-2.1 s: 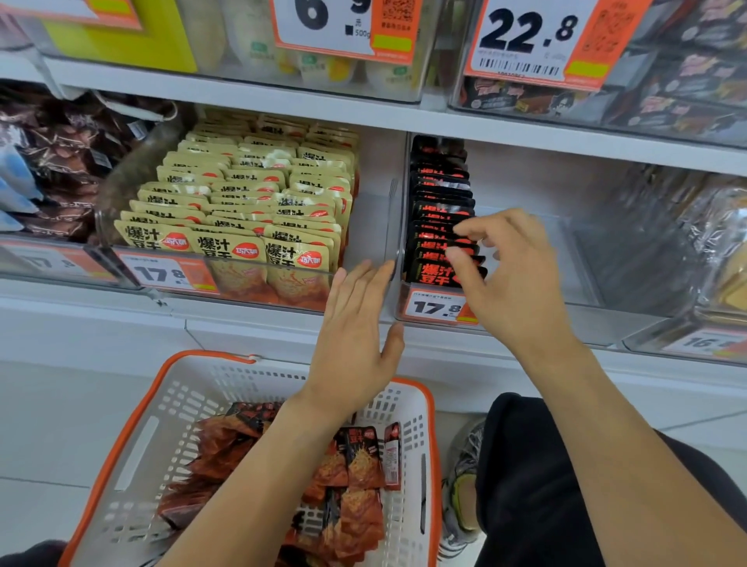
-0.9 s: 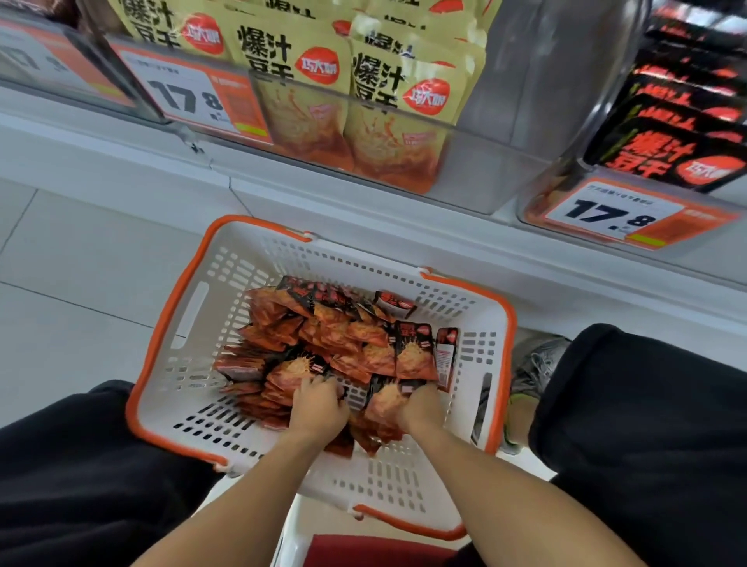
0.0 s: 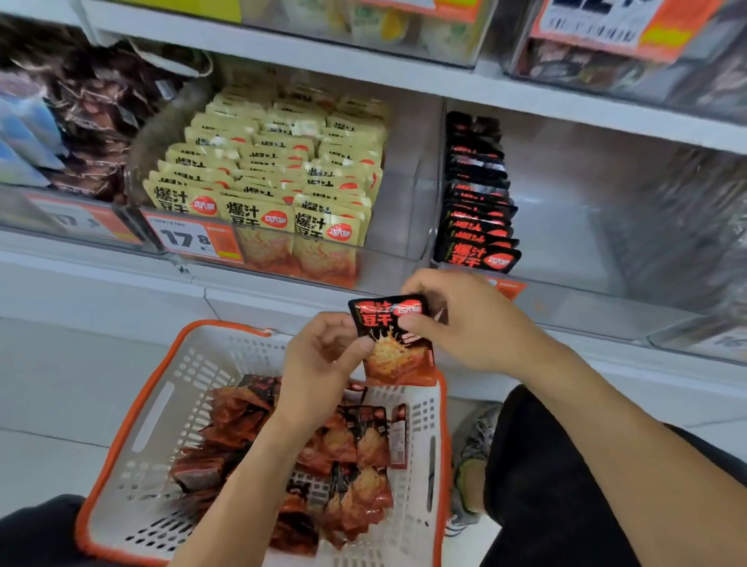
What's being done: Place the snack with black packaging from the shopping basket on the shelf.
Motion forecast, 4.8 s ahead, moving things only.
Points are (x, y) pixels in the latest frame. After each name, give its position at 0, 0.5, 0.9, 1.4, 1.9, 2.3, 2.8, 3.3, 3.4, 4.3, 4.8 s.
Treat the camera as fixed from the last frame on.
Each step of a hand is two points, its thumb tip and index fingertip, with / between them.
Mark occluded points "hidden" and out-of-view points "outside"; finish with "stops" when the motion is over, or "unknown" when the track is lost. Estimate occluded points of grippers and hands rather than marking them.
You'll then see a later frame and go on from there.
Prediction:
black snack packet: (393, 339) (506, 236) (488, 260) (480, 259) (483, 262) (483, 262) (483, 262) (483, 262) (483, 262) hidden hidden
black snack packet: (371, 436) (371, 436) (371, 436) (371, 436) (371, 436) (371, 436) (366, 441) (407, 360) (431, 339) (485, 246) (483, 250)
left hand: (368, 339)/(358, 329) (428, 301)/(426, 257) (416, 304)/(427, 268) (418, 308)/(431, 277) (317, 419)/(320, 408) (332, 469)/(329, 454) (331, 466)/(327, 459) (387, 366)/(388, 368) (410, 350)/(413, 347) (438, 300)/(425, 244) (438, 300)/(426, 242)
right hand: (398, 318)/(400, 307) (528, 225)/(526, 217) (494, 258)/(497, 252) (498, 249)/(514, 253) (384, 399)/(383, 399) (375, 432)/(368, 401) (361, 456)/(365, 429) (410, 353)/(410, 337) (430, 336)/(429, 323) (481, 256)/(483, 227) (498, 243)/(524, 179)

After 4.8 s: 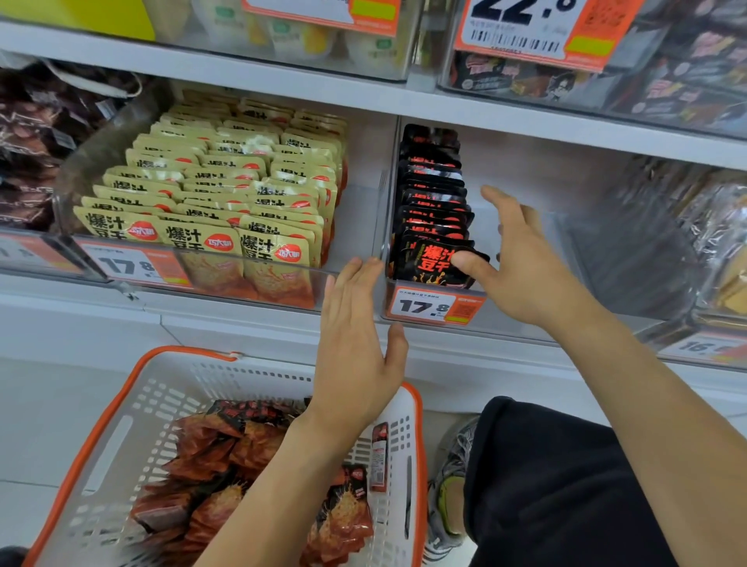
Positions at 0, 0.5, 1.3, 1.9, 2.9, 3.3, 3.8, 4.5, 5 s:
black snack packet: hidden hidden hidden (318, 475) (453, 243) (445, 253) (440, 257) (429, 273) (431, 274)
left hand: (393, 320)/(377, 261) (395, 320)/(375, 262) (315, 492)/(312, 490) (305, 488)/(291, 480) (370, 295)/(359, 246) (393, 293)/(381, 240) (391, 294)/(376, 242) (392, 297)/(376, 243) (397, 299)/(378, 242)
right hand: (452, 258)/(476, 191) (437, 270)/(458, 214) (354, 444)/(345, 440) (316, 484)/(331, 485) (460, 248)/(460, 218) (447, 261)/(456, 222) (441, 254)/(449, 234) (427, 273)/(443, 273) (438, 244)/(437, 223)

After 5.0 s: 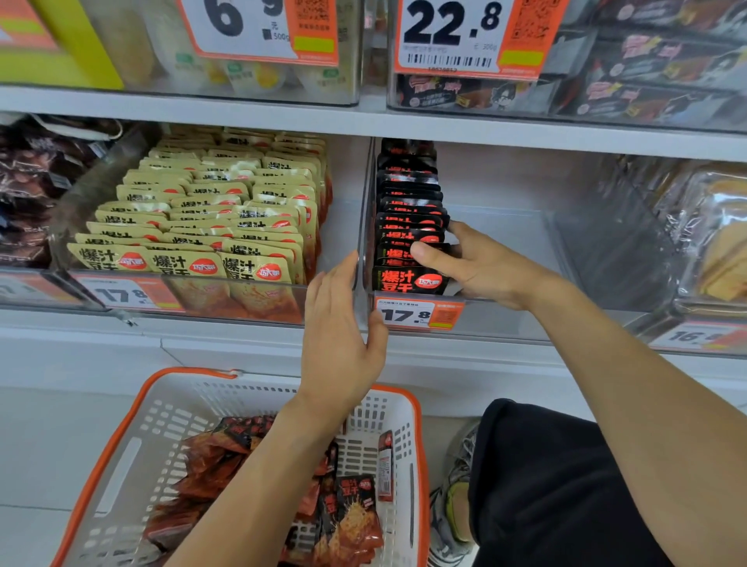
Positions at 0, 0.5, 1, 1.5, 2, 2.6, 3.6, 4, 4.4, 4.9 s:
black snack packet: hidden hidden hidden hidden hidden (305, 463) (383, 372) (505, 199) (457, 177) (451, 182)
left hand: (376, 309)/(354, 255) (389, 272)/(387, 262) (392, 281)/(391, 272) (384, 278)/(355, 225) (309, 380)/(311, 365) (279, 485)/(265, 457) (357, 366)/(343, 369) (429, 288)/(377, 222) (426, 294)/(354, 223) (423, 292)/(359, 231)
right hand: (410, 252)/(414, 231) (412, 273)/(414, 227) (418, 284)/(421, 227) (397, 308)/(395, 237) (327, 364)/(321, 329) (316, 421)/(319, 443) (397, 387)/(387, 369) (509, 217)/(517, 204) (461, 185)/(477, 182) (462, 184)/(484, 182)

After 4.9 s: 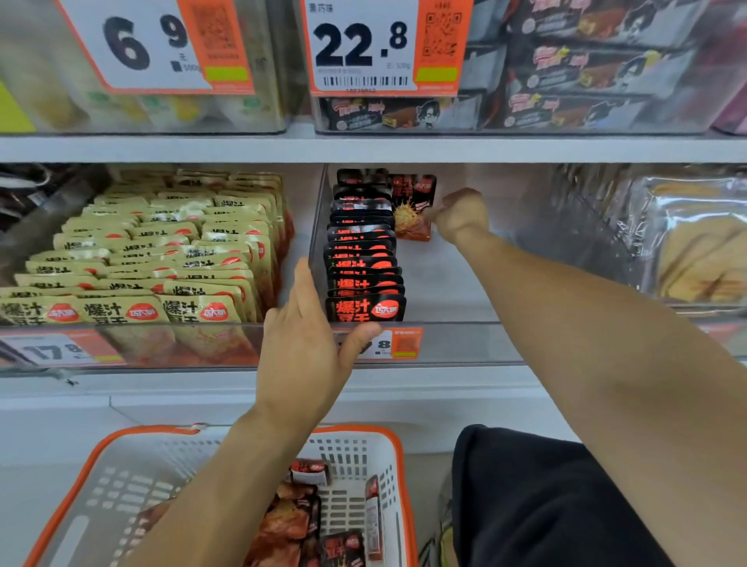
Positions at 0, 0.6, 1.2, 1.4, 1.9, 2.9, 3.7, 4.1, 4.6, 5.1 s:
black snack packet: outside outside outside outside (336, 484) (417, 211) stops
black snack packet: hidden hidden hidden hidden hidden hidden hidden hidden outside (307, 529)
left hand: (380, 319)/(309, 260) (296, 496)/(292, 472) outside outside (325, 498)/(326, 501) (401, 316)/(311, 239) (339, 342)/(301, 301) outside outside (294, 546)/(304, 532)
right hand: (422, 208)/(444, 205) (326, 497)/(325, 466) (357, 562)/(335, 520) (355, 555)/(345, 542) (338, 495)/(337, 446) (428, 209)/(445, 203) (461, 233)/(463, 225) (319, 549)/(314, 533) outside/(329, 549) (309, 522)/(309, 501)

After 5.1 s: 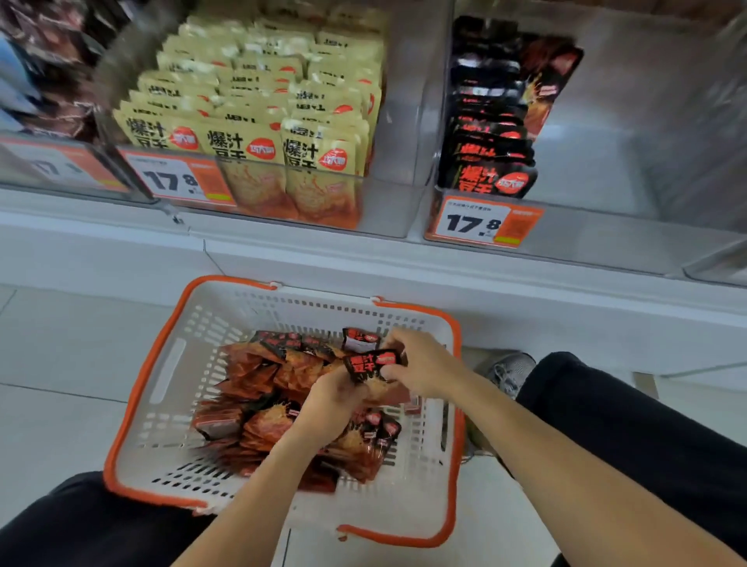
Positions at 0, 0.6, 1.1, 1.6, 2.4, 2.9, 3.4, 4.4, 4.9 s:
black snack packet: (377, 375) (642, 113) (542, 94) (534, 84) (550, 67) (550, 67) (550, 67) (550, 67) hidden
black snack packet: hidden hidden hidden hidden hidden hidden (352, 415) (584, 119) (541, 93)
left hand: (363, 386)/(372, 378) (531, 192)/(450, 105) (495, 202)/(445, 110) (501, 194)/(445, 108) (351, 369)/(356, 353) (308, 433)/(300, 411) (335, 415)/(317, 414) (494, 208)/(438, 119) (484, 207)/(431, 128)
right hand: (380, 371)/(382, 355) (627, 143)/(678, 117) (534, 108)/(568, 90) (531, 99)/(562, 83) (406, 352)/(403, 341) (345, 369)/(358, 387) (363, 428)/(369, 416) (598, 118)/(632, 114) (551, 91)/(568, 89)

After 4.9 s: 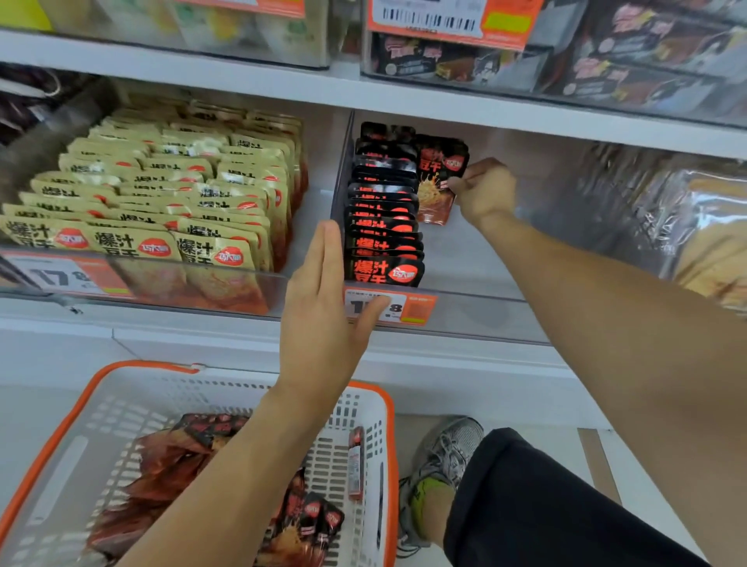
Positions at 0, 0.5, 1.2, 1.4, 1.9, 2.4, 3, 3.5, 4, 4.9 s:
black snack packet: hidden hidden hidden (256, 461) (263, 449) (446, 293) (447, 194) (438, 187) stops
black snack packet: (303, 417) (303, 417) (303, 417) (303, 417) (303, 417) (303, 417) (303, 417) (303, 417) (303, 417) (279, 436)
left hand: (381, 296)/(321, 228) (300, 385)/(295, 357) (224, 459)/(209, 438) (230, 455)/(215, 441) (249, 444)/(244, 448) (351, 328)/(318, 292) (376, 290)/(320, 237) (375, 290)/(322, 238) (291, 445)/(275, 412) (278, 466)/(256, 436)
right hand: (449, 183)/(462, 181) (458, 233)/(469, 222) (280, 426)/(290, 444) (273, 439)/(291, 441) (286, 466)/(301, 444) (471, 299)/(493, 296) (455, 201)/(474, 194) (465, 190)/(481, 187) (340, 409)/(342, 406) (268, 441)/(282, 452)

